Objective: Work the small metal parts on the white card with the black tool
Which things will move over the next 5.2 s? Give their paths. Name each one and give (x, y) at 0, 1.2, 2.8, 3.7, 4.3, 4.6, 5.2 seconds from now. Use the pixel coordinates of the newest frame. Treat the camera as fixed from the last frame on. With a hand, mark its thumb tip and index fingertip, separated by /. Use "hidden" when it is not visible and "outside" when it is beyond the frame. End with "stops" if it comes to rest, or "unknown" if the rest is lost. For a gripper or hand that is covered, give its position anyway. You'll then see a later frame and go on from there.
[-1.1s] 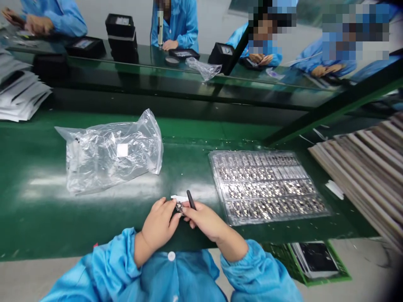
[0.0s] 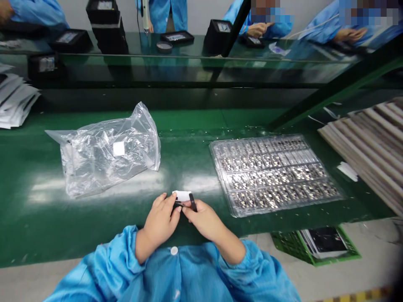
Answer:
black tweezers: (193, 203) (189, 214) (205, 192) (206, 194) (206, 194) (205, 198) (193, 200)
small metallic circuit board part: (180, 203) (183, 202) (171, 195) (161, 191) (163, 187) (164, 175) (173, 188)
left hand: (176, 209)/(177, 196) (177, 207)/(180, 199) (169, 201)/(168, 191) (159, 189)/(167, 197) (164, 193)/(165, 189) (164, 184)/(160, 173) (171, 200)/(172, 190)
right hand: (184, 208)/(181, 206) (191, 210)/(183, 211) (197, 189)/(191, 194) (207, 186)/(193, 190) (201, 187)/(191, 193) (194, 193)/(191, 190) (185, 196)/(183, 195)

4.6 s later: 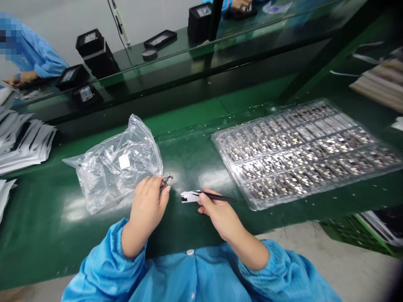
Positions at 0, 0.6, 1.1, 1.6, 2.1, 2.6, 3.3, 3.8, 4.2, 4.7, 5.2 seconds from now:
black tweezers: (215, 196) (203, 200) (205, 202) (206, 203) (204, 201) (209, 196) (203, 184) (199, 187) stops
small metallic circuit board part: (166, 180) (181, 191) stops
left hand: (168, 189)/(163, 179) (181, 203)/(181, 193) (185, 208)/(186, 202) (185, 208)/(186, 202) (184, 208)/(187, 202) (184, 208)/(185, 203) (180, 199)/(178, 192) stops
right hand: (201, 194)/(200, 190) (193, 198)/(192, 197) (193, 199)/(193, 198) (193, 199)/(193, 199) (193, 198)/(192, 198) (196, 193)/(194, 198) (190, 182)/(192, 193) (186, 186)/(188, 196) stops

